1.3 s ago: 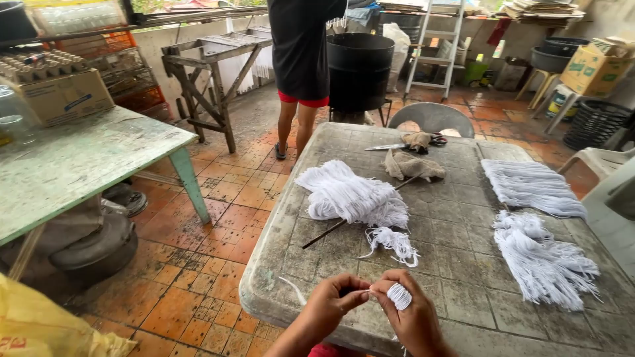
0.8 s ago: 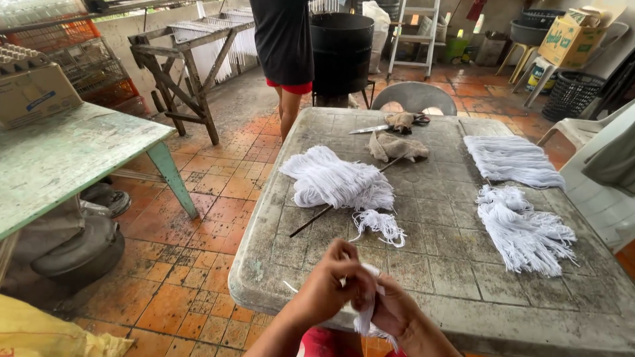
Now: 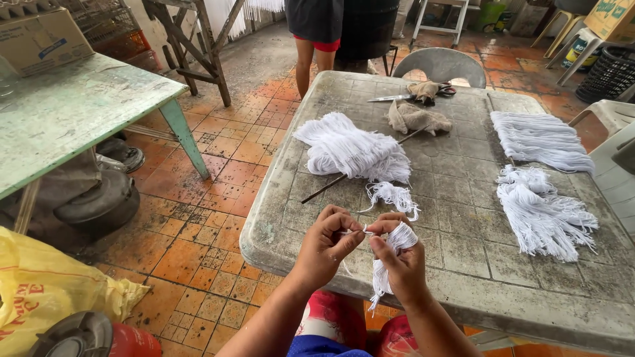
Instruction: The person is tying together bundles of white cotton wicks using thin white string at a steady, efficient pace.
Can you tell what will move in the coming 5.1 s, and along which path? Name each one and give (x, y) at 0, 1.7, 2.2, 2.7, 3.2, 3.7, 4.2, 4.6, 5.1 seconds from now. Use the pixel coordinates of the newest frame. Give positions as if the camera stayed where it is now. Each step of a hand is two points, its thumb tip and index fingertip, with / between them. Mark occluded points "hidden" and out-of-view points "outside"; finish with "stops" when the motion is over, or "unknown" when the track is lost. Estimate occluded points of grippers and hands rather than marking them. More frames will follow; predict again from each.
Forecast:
looped bundle of knotted white wicks: (391, 253) (407, 196) (436, 230) (434, 232) (427, 239) (379, 245) (396, 250) stops
small tangled bunch of white strings: (392, 196) (385, 196) (392, 194) (405, 197) (413, 199) stops
single white wick string: hidden hidden hidden hidden (162, 187) (350, 211) (349, 215) (345, 225) (346, 226)
right hand: (375, 238)/(368, 232) (386, 206)/(401, 185) (406, 195)/(403, 185) (422, 201)/(424, 197) (412, 200)/(439, 167) (362, 216)/(362, 218) (406, 210)/(403, 217) (409, 214)/(401, 218) (406, 217)/(401, 221)

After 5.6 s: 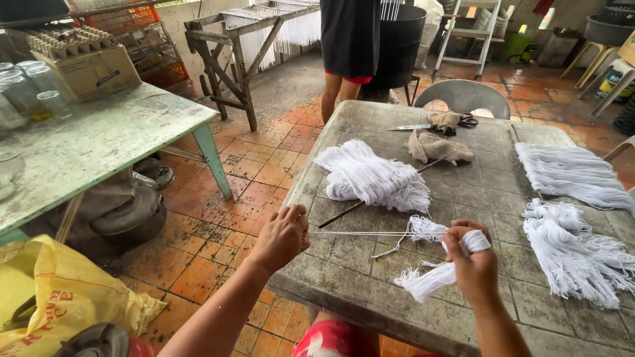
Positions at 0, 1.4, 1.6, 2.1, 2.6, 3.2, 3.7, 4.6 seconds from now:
looped bundle of knotted white wicks: (440, 273) (412, 260) (415, 256) (404, 262) (486, 269) (427, 225) (435, 254) (405, 244)
small tangled bunch of white strings: (427, 229) (427, 229) (427, 229) (427, 229) (427, 229) (395, 227) (397, 230) (445, 231)
single white wick string: (372, 233) (383, 247) (385, 248) (393, 245) (455, 246) hidden hidden hidden
single white wick string: hidden hidden hidden hidden hidden hidden (356, 220) (367, 230)
left hand: (304, 234)/(303, 232) (378, 244)/(378, 243) (383, 249)/(381, 250) (383, 247)/(381, 246) (371, 243)/(372, 244) (367, 230)/(366, 229) (335, 219)/(339, 222) (369, 214)/(367, 221)
right hand: (449, 238)/(447, 238) (386, 249)/(385, 250) (388, 243)/(384, 245) (416, 235)/(410, 250) (567, 214)/(571, 189) (402, 227)/(401, 223) (407, 226)/(407, 221) (379, 238)/(378, 224)

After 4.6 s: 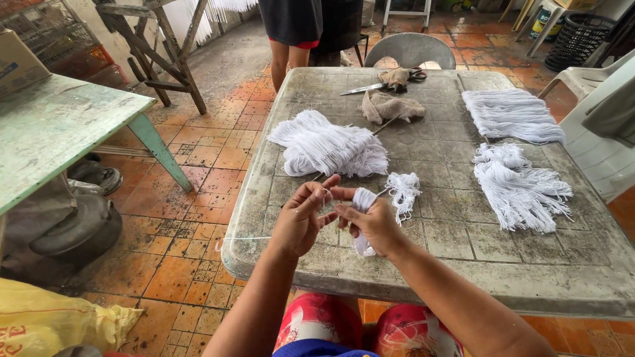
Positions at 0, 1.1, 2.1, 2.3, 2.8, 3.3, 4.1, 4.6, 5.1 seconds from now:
looped bundle of knotted white wicks: (363, 210) (366, 214) (379, 249) (379, 250) (379, 251) (379, 250) (363, 234) (363, 246) (378, 229)
single white wick string: (323, 203) (305, 227) (331, 226) (331, 228) (341, 225) (339, 221) (291, 235) (286, 234) (351, 219)
left hand: (322, 187)/(321, 194) (352, 228)/(356, 215) (275, 235)/(270, 236) (273, 231)/(268, 232) (275, 224)/(271, 225) (304, 232)/(298, 232) (352, 231)/(354, 216) (354, 243)/(354, 243) (347, 224)/(345, 218)
right hand: (337, 208)/(335, 194) (341, 215)/(338, 216) (394, 211)/(391, 212) (393, 214)/(386, 214) (393, 213)/(386, 213) (393, 214)/(385, 213) (342, 233)/(341, 234) (356, 232)/(351, 241) (356, 227)/(354, 231)

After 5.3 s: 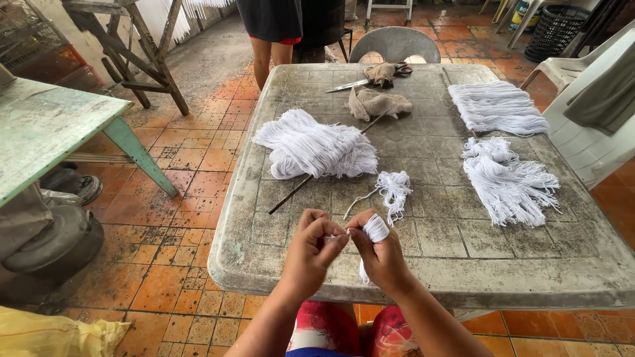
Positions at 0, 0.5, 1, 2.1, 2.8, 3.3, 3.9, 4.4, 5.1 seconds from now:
looped bundle of knotted white wicks: (374, 234) (374, 238) (401, 232) (364, 208) (404, 222) (346, 233) (365, 221) (391, 258) (390, 261)
small tangled bunch of white strings: (393, 189) (393, 189) (393, 189) (335, 204) (389, 183) stops
single white wick string: (340, 234) (351, 229) (363, 228) hidden hidden hidden hidden hidden hidden
single white wick string: hidden hidden hidden hidden (85, 202) (322, 209) (332, 225) (331, 235) (328, 236)
left hand: (345, 237)/(343, 239) (341, 232)/(337, 236) (333, 239)/(335, 241) (335, 220)/(329, 217) (17, 232)/(29, 247) (314, 209)/(320, 210) (348, 233)/(353, 231) (262, 233)/(259, 232) (277, 251)/(274, 252)
right hand: (351, 230)/(349, 232) (371, 221)/(362, 225) (423, 205)/(408, 196) (337, 218)/(343, 211) (400, 185)/(402, 174) (320, 230)/(312, 211) (342, 217)/(339, 220) (385, 224)/(385, 226) (388, 222)/(388, 224)

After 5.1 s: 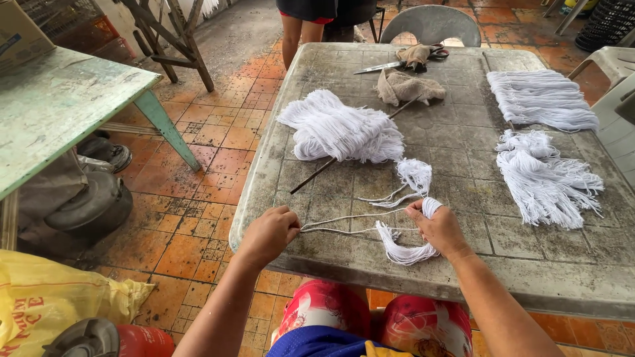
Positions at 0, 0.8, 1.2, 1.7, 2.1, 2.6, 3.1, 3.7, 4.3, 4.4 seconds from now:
looped bundle of knotted white wicks: (409, 250) (388, 241) (397, 236) (393, 241) (396, 238) (400, 242) (388, 255) (457, 222) (390, 195) (389, 200)
small tangled bunch of white strings: (414, 176) (414, 176) (414, 176) (414, 176) (414, 176) (414, 176) (414, 176) (414, 176) (358, 207) (360, 211)
single white wick string: (347, 220) (312, 231) (359, 232) (367, 226) (371, 236) (367, 231) (365, 243) (427, 225) hidden hidden
left hand: (296, 231)/(293, 232) (376, 237)/(378, 219) (371, 235)/(368, 236) (364, 231)/(361, 231) (370, 238)/(364, 239) (364, 235)/(360, 238) (369, 243)/(370, 240) (346, 230)/(346, 232) (346, 211)/(342, 199) (350, 212)/(347, 208)
right hand: (410, 211)/(410, 213) (368, 235)/(367, 235) (384, 227)/(375, 232) (373, 235)/(369, 237) (373, 235)/(371, 242) (376, 235)/(372, 241) (355, 287)/(360, 285) (423, 170)/(440, 147) (365, 212)/(361, 199) (364, 216)/(361, 202)

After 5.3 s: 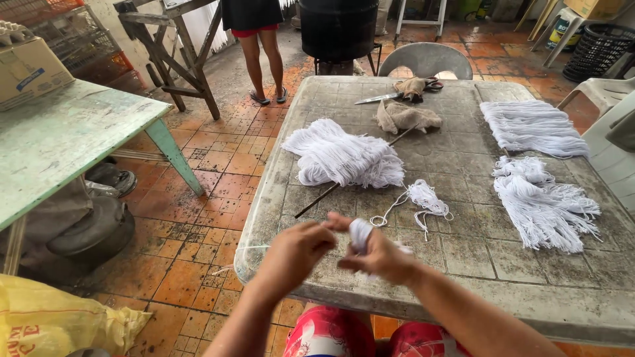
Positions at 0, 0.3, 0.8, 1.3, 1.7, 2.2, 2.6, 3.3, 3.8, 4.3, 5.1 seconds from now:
looped bundle of knotted white wicks: (361, 236) (384, 267) (402, 264) (417, 282) (417, 283) (417, 286) (442, 255) (404, 273) (408, 272) (376, 293) (401, 284)
single white wick string: (258, 248) (321, 240) (360, 234) (359, 243) (355, 244) (363, 249) (372, 240) (364, 271) (362, 270) (316, 265) (374, 269)
left hand: (333, 244)/(335, 245) (282, 227)/(282, 226) (334, 245)/(341, 248) (277, 238)/(275, 236) (301, 245)/(296, 245) (302, 257)/(297, 258) (287, 245)/(284, 244) (367, 276)/(363, 275) (369, 277)/(370, 270) (374, 289)/(378, 288) (371, 272)/(367, 273)
right hand: (339, 264)/(330, 216) (370, 251)/(368, 250) (394, 234)/(390, 232) (423, 237)/(423, 238) (423, 237)/(424, 238) (436, 234)/(432, 238) (435, 243)/(437, 242) (373, 273)/(371, 273) (377, 272)/(376, 273) (376, 278)/(365, 274) (383, 273)/(379, 271)

